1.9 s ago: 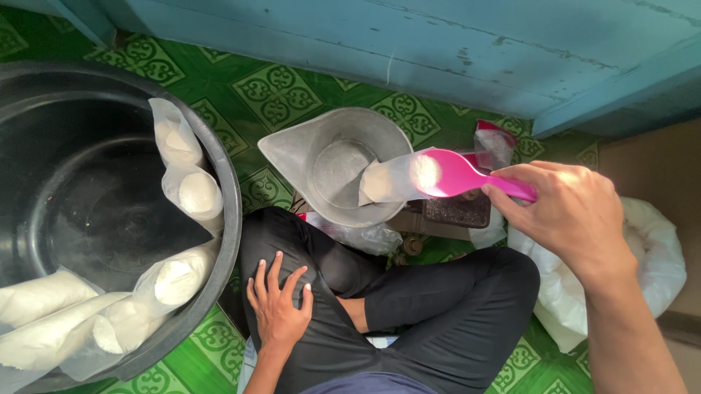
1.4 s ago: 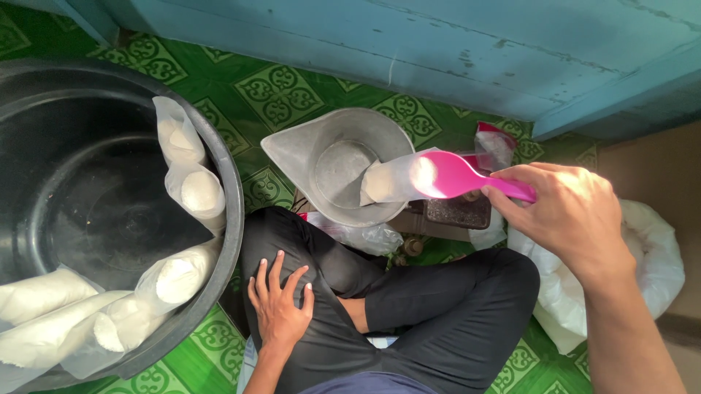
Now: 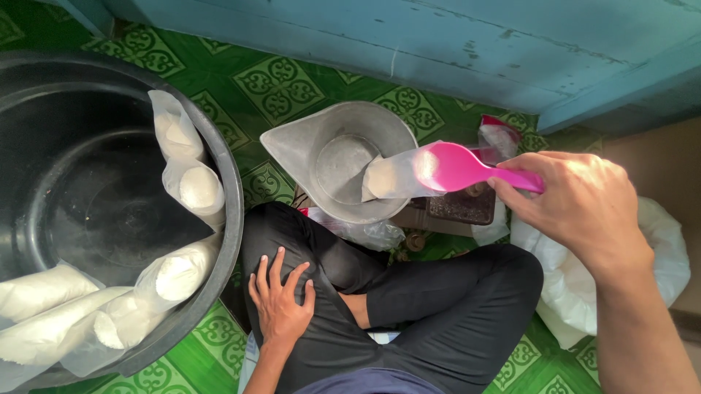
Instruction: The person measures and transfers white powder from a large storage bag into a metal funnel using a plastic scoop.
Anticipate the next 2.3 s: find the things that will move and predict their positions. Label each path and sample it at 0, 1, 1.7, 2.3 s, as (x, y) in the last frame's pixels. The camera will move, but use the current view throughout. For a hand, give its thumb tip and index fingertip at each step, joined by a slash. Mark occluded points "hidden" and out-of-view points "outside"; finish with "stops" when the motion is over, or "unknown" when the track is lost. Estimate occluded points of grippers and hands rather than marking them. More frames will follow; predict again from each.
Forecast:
pink plastic scoop: (475, 171) (472, 170) (465, 173) (501, 183)
right hand: (498, 178)/(515, 166) (498, 179)/(512, 165) (488, 181)/(503, 182) (534, 201)/(554, 199)

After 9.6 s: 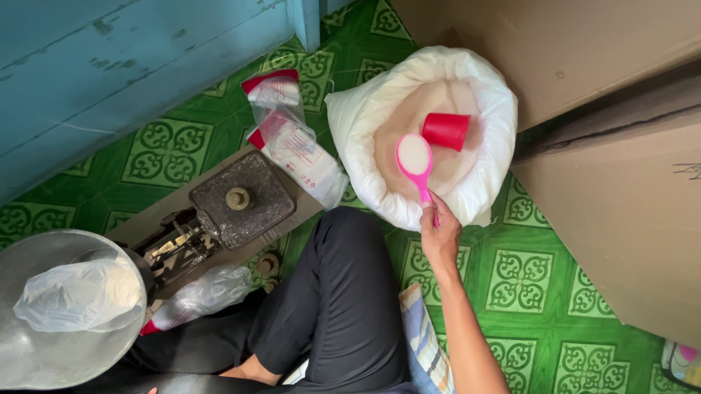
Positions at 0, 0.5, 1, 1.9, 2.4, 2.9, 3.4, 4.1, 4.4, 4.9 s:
pink plastic scoop: (419, 175) (415, 178) (413, 179) (215, 259) (162, 266) (140, 274) (123, 283) stops
right hand: (426, 208)/(425, 190) (430, 209)/(426, 215) (437, 215)/(440, 226) (256, 277)/(287, 257) (191, 271)/(228, 253) (163, 277)/(192, 249) (148, 286)/(158, 255) (140, 289)/(158, 258) (138, 289)/(159, 256) (144, 282)/(162, 254)

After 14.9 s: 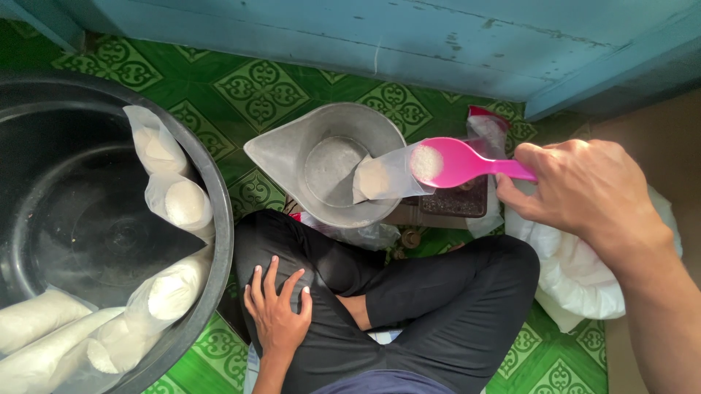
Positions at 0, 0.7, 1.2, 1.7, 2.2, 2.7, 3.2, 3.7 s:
pink plastic scoop: (472, 164) (469, 166) (461, 169) (458, 170) (462, 170) (491, 181) (505, 209) (553, 222)
left hand: (306, 293)/(300, 272) (306, 292)/(300, 272) (306, 292)/(300, 271) (306, 292)/(301, 272) (306, 291)/(300, 271) (304, 292)/(299, 271) (303, 287)/(298, 265) (294, 281)/(292, 259)
right hand: (510, 175)/(548, 173) (506, 177)/(542, 175) (491, 178)/(531, 184) (483, 184)/(517, 185) (493, 183)/(525, 183) (524, 210)/(545, 211) (524, 250)/(527, 258) (560, 274)/(549, 273)

